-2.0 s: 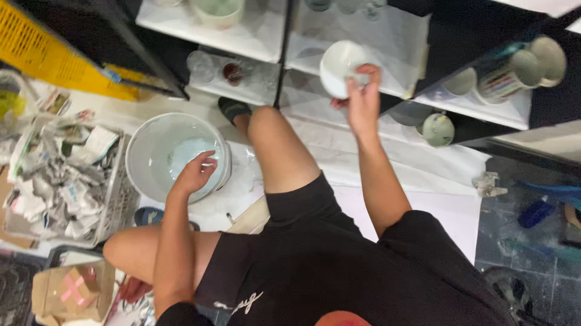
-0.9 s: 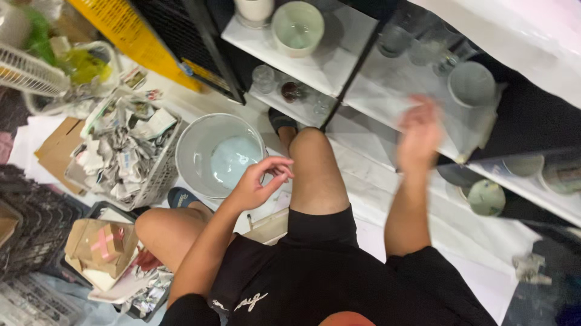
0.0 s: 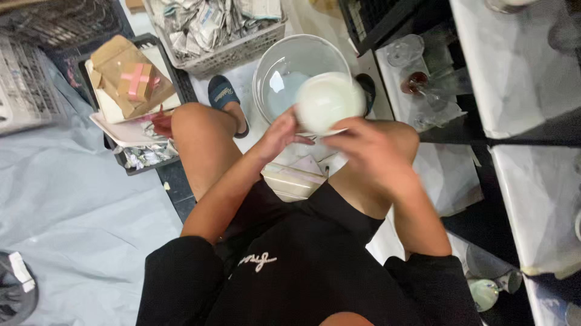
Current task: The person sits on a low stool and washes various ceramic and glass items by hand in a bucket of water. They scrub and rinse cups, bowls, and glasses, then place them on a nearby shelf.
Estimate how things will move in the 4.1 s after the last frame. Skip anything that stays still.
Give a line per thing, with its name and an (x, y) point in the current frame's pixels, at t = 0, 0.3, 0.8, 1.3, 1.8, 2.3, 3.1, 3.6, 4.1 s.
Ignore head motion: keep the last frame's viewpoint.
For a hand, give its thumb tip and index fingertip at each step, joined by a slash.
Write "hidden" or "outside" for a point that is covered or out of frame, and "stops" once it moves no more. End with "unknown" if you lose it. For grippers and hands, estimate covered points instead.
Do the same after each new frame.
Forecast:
pale green ceramic bowl: (330, 103) (242, 81) (264, 59) (272, 71) (284, 74) (280, 65) (279, 85) (285, 87) (289, 69)
left hand: (290, 120)/(308, 106) (231, 104)/(242, 77) (269, 95)/(269, 50) (281, 84)/(266, 73) (275, 86)/(281, 78) (272, 79)/(279, 73) (270, 91)/(273, 90) (270, 96)/(274, 87) (272, 95)/(266, 87)
right hand: (342, 150)/(325, 139) (279, 117)/(269, 96) (285, 52)/(288, 32) (298, 52)/(300, 29) (297, 60)/(297, 42) (292, 72)/(298, 54) (295, 89)/(295, 83) (304, 94)/(304, 81) (309, 88)/(305, 65)

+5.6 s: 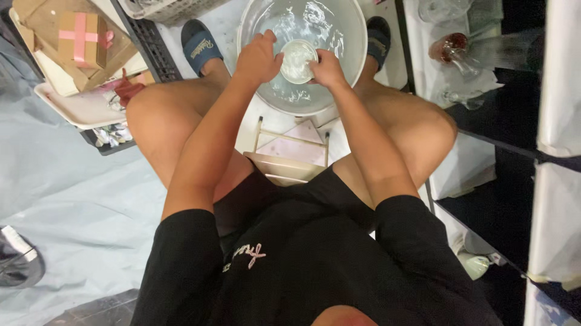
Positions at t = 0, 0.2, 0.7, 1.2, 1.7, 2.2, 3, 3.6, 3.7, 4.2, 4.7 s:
pale green ceramic bowl: (298, 62) (301, 59) (298, 74) (303, 71) (313, 53) (314, 20) (304, 36) (306, 54) (301, 57) (296, 60) (296, 59)
left hand: (280, 57)/(271, 41) (289, 68)/(281, 49) (284, 76)/(287, 57) (292, 74)/(287, 51) (298, 81)/(292, 35) (293, 72)/(289, 54) (278, 64)/(274, 53) (290, 53)/(291, 51) (284, 55)/(289, 45) (278, 56)/(288, 43) (276, 54)/(289, 35)
right hand: (309, 63)/(305, 59) (310, 64)/(308, 55) (312, 73)/(315, 65) (315, 71)/(311, 57) (323, 61)/(326, 39) (319, 34)/(331, 9) (316, 49)/(312, 35) (318, 52)/(315, 43) (312, 56)/(309, 43) (309, 61)/(308, 49) (309, 58)/(310, 41)

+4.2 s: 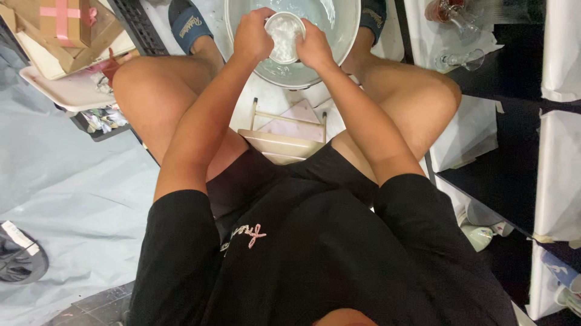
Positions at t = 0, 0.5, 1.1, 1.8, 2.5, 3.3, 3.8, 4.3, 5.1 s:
pale green ceramic bowl: (284, 37) (285, 34) outside (293, 21) outside (278, 8) outside outside outside
left hand: (265, 32)/(274, 17) (263, 31)/(275, 9) (272, 30)/outside (272, 45)/outside (290, 33)/outside (276, 43)/outside (311, 28)/outside (486, 162)/(546, 75) (449, 190)/(496, 167)
right hand: (298, 38)/(296, 25) (297, 35)/(298, 17) (315, 13)/outside (312, 18)/outside (302, 5)/outside outside (342, 13)/outside (492, 169)/(519, 165) outside

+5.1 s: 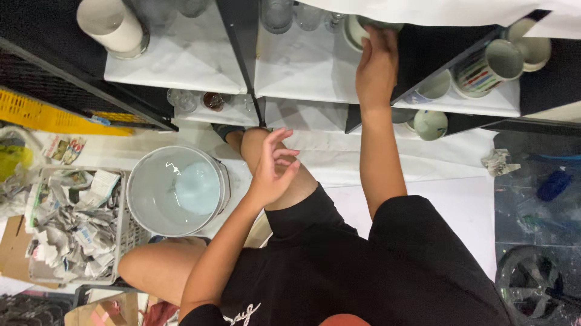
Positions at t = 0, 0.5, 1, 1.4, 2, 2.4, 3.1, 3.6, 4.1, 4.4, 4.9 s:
pale green ceramic bowl: (374, 27) (394, 19) outside stops
tall clear drinking glass: (192, 6) (192, 6) (192, 6) (192, 6) outside (181, 117) (168, 191) (180, 207) (213, 189) (213, 188) (205, 187)
left hand: (297, 164)/(282, 130) (298, 166)/(287, 136) (293, 162)/(280, 130) (267, 150)/(245, 123) (247, 147)/(224, 125) (231, 182)/(192, 162) (189, 199)/(171, 194) (166, 205)/(185, 194) (218, 188)/(224, 193) (211, 183)/(213, 194) (218, 191)/(199, 192)
right hand: (367, 41)/(367, 29) (381, 48)/(395, 16) (324, 86)/(325, 75) outside outside (217, 123)/(212, 117) (166, 192)/(145, 183) (139, 179)/(134, 178) (157, 180)/(155, 180) (177, 191)/(171, 186) (175, 184)/(166, 177)

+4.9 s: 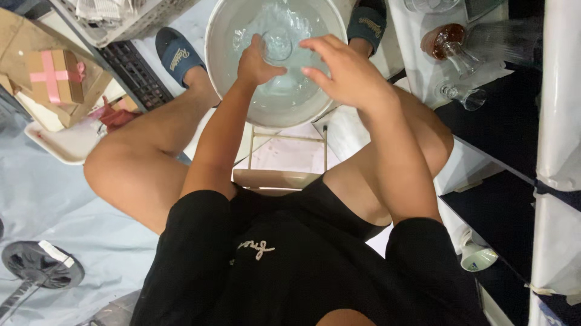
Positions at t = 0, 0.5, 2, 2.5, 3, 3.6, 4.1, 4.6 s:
tall clear drinking glass: (275, 47) (279, 76) (266, 66) (268, 55) (270, 76) (272, 85) (286, 46) (285, 56)
left hand: (285, 72)/(262, 40) (286, 91)/(270, 50) (285, 78)/(252, 45) (286, 72)/(256, 41) (283, 53)/(265, 40) (257, 37)/(286, 52) (277, 67)/(262, 44) (249, 88)/(236, 60)
right hand: (305, 73)/(302, 45) (297, 70)/(285, 65) (283, 58)/(265, 53) (298, 58)/(288, 34) (294, 64)/(285, 35) (284, 48)/(292, 8) (284, 67)/(283, 26) (296, 80)/(291, 41)

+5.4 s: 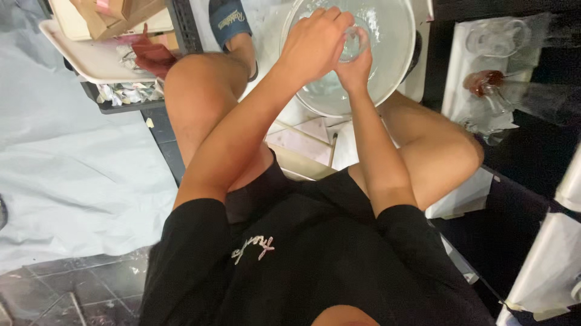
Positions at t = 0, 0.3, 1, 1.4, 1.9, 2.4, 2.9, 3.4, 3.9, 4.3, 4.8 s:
tall clear drinking glass: (350, 43) (356, 65) (355, 70) (341, 80) (349, 66) (347, 60) (349, 88) (338, 49) (334, 30) (355, 48) (356, 49)
left hand: (341, 40)/(346, 25) (360, 71)/(359, 62) (359, 87)/(346, 79) (351, 103)/(336, 83) (361, 57)/(355, 59) (356, 46)/(358, 25) (350, 25)/outside (331, 25)/outside (331, 24)/(331, 2) (368, 56)/(349, 45) (364, 57)/(347, 48)
right hand: (329, 50)/(354, 27) (342, 63)/(353, 41) (329, 85)/(344, 61) (328, 88)/(345, 60) (328, 87)/(364, 48) (337, 72)/(355, 42) (348, 62)/(339, 58) (326, 53)/(352, 45) (320, 57)/(344, 25) (330, 56)/(351, 30) (327, 65)/(348, 34)

